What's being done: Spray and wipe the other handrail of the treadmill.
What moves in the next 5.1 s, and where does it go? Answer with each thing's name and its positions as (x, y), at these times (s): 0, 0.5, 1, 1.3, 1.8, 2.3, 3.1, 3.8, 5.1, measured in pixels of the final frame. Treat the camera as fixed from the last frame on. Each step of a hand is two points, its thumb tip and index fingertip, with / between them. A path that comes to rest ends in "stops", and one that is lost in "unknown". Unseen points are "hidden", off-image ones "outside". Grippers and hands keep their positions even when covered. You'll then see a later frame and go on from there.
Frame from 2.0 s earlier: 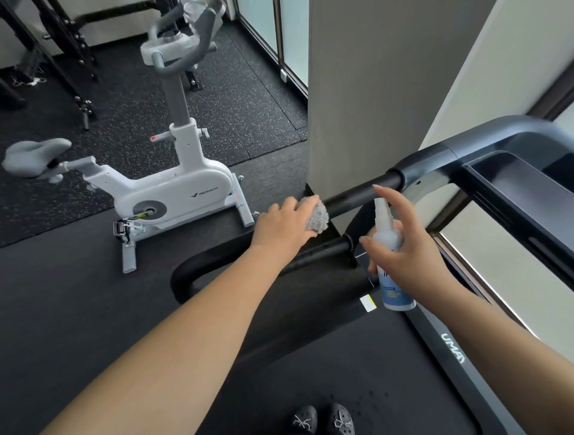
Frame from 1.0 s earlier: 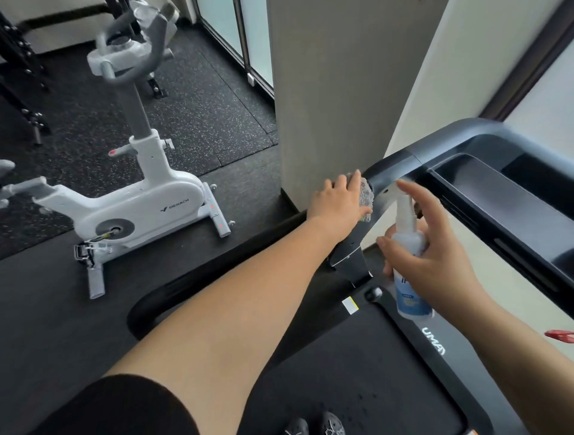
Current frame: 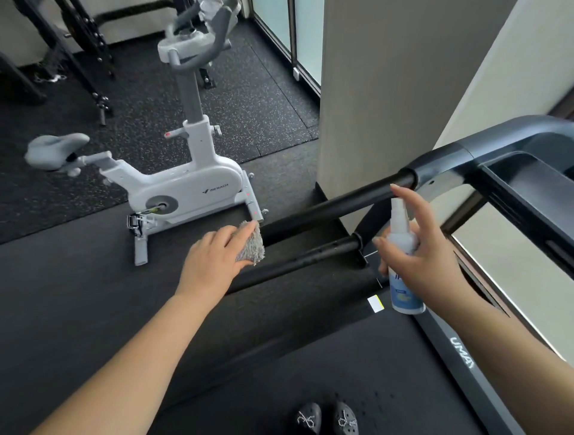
gray cleaning cloth: (252, 244) (266, 262) (272, 281) (257, 290) (279, 281) (349, 239) (310, 260) (258, 278) (318, 257)
white spray bottle with blue label: (404, 262) (370, 290) (327, 296) (310, 297) (340, 286) (374, 286) (369, 281) (367, 277) (359, 281)
left hand: (247, 266)/(249, 223) (260, 278)/(259, 241) (272, 293)/(266, 263) (257, 303)/(250, 273) (280, 292)/(273, 264) (348, 247)/(345, 222) (309, 268)/(309, 238) (257, 293)/(255, 259) (309, 268)/(317, 236)
right hand: (376, 240)/(389, 188) (347, 269)/(357, 230) (310, 281)/(313, 251) (294, 281)/(295, 258) (326, 272)/(331, 242) (357, 270)/(368, 240) (353, 266)/(360, 235) (351, 263)/(360, 232) (343, 268)/(350, 236)

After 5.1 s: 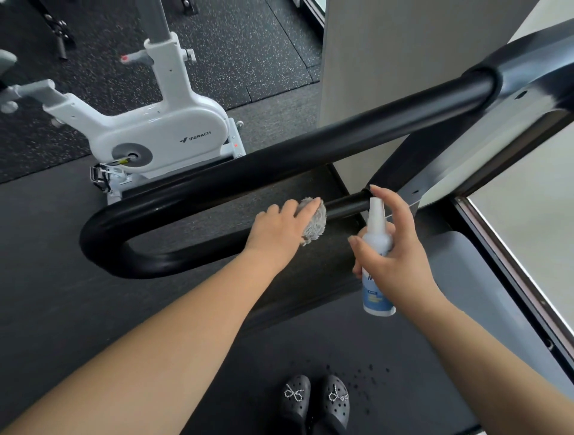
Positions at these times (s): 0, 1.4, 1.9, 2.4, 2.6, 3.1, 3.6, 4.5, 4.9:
gray cleaning cloth: (313, 222) (205, 256) (297, 226) (367, 203) (349, 208) (325, 208) (386, 251) outside outside
white spray bottle with blue label: (378, 262) (365, 310) (383, 281) (409, 261) (411, 259) (458, 274) (521, 405) outside outside
left hand: (301, 236)/(313, 192) (181, 262)/(184, 230) (283, 238)/(279, 202) (348, 217)/(354, 180) (330, 226)/(345, 182) (324, 219)/(316, 183) (395, 268)/(383, 228) outside outside
right hand: (352, 239)/(367, 188) (332, 275)/(358, 208) (353, 251)/(378, 190) (379, 237)/(404, 180) (382, 235)/(408, 177) (422, 245)/(460, 184) (480, 343)/(562, 296) outside unknown

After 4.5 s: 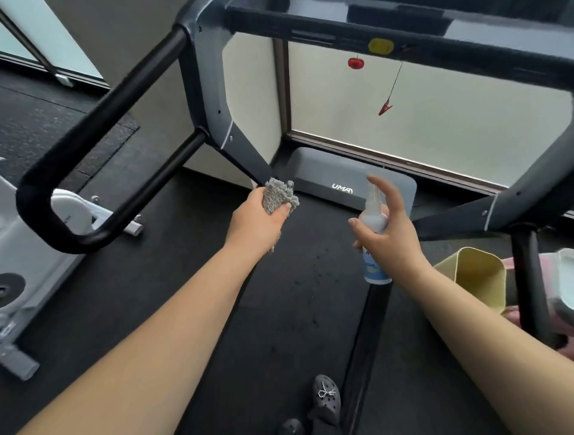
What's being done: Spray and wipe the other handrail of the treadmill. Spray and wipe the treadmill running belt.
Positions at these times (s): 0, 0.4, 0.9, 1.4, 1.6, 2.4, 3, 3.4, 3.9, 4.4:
gray cleaning cloth: (279, 196) (273, 249) (288, 299) (328, 375) (340, 400) (290, 413) (281, 367) (281, 340) (280, 328) (294, 312)
white spray bottle with blue label: (376, 238) (389, 318) (414, 392) (426, 406) (437, 425) (367, 413) (332, 339) (330, 322) (335, 290) (349, 273)
left hand: (286, 202)/(276, 193) (282, 256)/(272, 243) (298, 311)/(284, 287) (337, 385)/(320, 364) (350, 410)/(331, 390) (296, 419)/(281, 406) (284, 369)/(271, 364) (285, 341)/(274, 337) (285, 329)/(272, 325) (299, 314)/(286, 309)
right hand: (351, 219)/(365, 174) (360, 288)/(382, 252) (382, 347)/(416, 329) (406, 390)/(414, 359) (415, 410)/(419, 376) (353, 402)/(345, 381) (317, 339)/(311, 324) (320, 321)/(311, 313) (325, 291)/(319, 281) (339, 274)/(334, 263)

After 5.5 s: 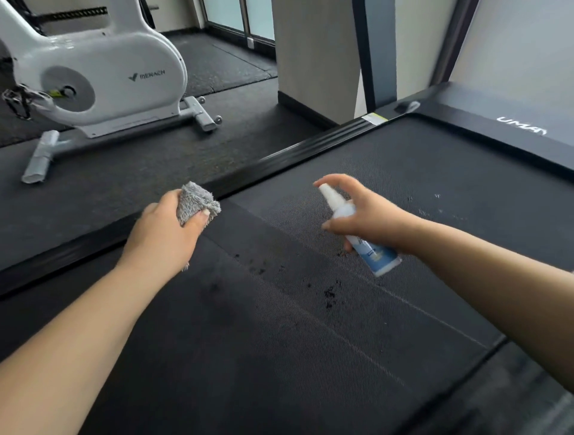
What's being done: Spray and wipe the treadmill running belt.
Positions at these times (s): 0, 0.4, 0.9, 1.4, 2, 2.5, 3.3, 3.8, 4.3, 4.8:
gray cleaning cloth: (196, 203) (311, 241) (340, 233) (304, 263) (247, 267) (300, 321) (360, 325) (145, 332) (184, 366) (234, 359)
white spray bottle with blue label: (360, 232) (418, 230) (449, 224) (431, 231) (422, 250) (379, 269) (408, 279) (408, 291) (372, 304) (366, 301)
left hand: (205, 206)/(184, 186) (314, 245)/(300, 225) (372, 244)/(359, 219) (326, 271)/(329, 247) (268, 277)/(263, 252) (325, 346)/(331, 308) (392, 355)/(393, 318) (174, 328)/(169, 304) (206, 376)/(208, 338) (255, 378)/(261, 339)
right hand: (325, 227)/(315, 188) (385, 220)/(383, 178) (415, 213)/(419, 172) (397, 219)/(400, 178) (388, 239)/(387, 195) (346, 259)/(341, 215) (377, 260)/(377, 217) (376, 272)/(372, 226) (340, 288)/(331, 241) (336, 285)/(327, 241)

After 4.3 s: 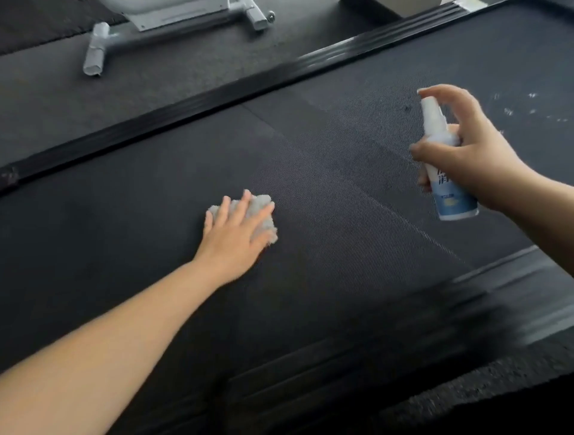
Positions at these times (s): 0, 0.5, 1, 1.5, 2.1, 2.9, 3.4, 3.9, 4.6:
gray cleaning cloth: (247, 218) (291, 218) (233, 183) (314, 148) (402, 102) (516, 87) (508, 74) (413, 74) (396, 89)
white spray bottle with blue label: (447, 163) (440, 162) (448, 157) (485, 145) outside outside outside outside (560, 101)
left hand: (265, 228)/(267, 201) (309, 235)/(317, 206) (257, 186)/(252, 167) (335, 155)/(331, 138) (425, 105)/(420, 95) (533, 95)/(539, 81) (534, 80)/(531, 69) (436, 74)/(423, 68) (413, 92)/(408, 81)
right hand: (414, 147)/(417, 93) (409, 146)/(411, 94) (419, 142)/(423, 90) (454, 133)/(460, 81) (543, 111)/(565, 57) outside outside outside (529, 82)/(554, 28)

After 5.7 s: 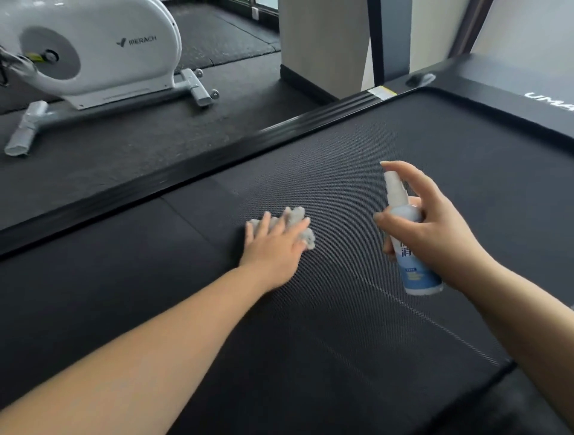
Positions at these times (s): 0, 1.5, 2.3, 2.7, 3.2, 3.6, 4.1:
gray cleaning cloth: (285, 228) (301, 271) (365, 244) (314, 243) (207, 251) (235, 243) (163, 199)
white spray bottle with blue label: (411, 239) (441, 245) (447, 237) (422, 236) (376, 241) (358, 252) (321, 273)
left hand: (300, 234)/(306, 212) (317, 288)/(323, 256) (389, 253)/(392, 232) (331, 256)/(333, 227) (216, 254)/(221, 239) (238, 229)/(238, 233) (167, 209)/(180, 174)
right hand: (375, 216)/(378, 163) (400, 221)/(407, 161) (410, 214)/(416, 159) (384, 213)/(390, 155) (342, 217)/(342, 159) (326, 228)/(334, 176) (281, 230)/(302, 141)

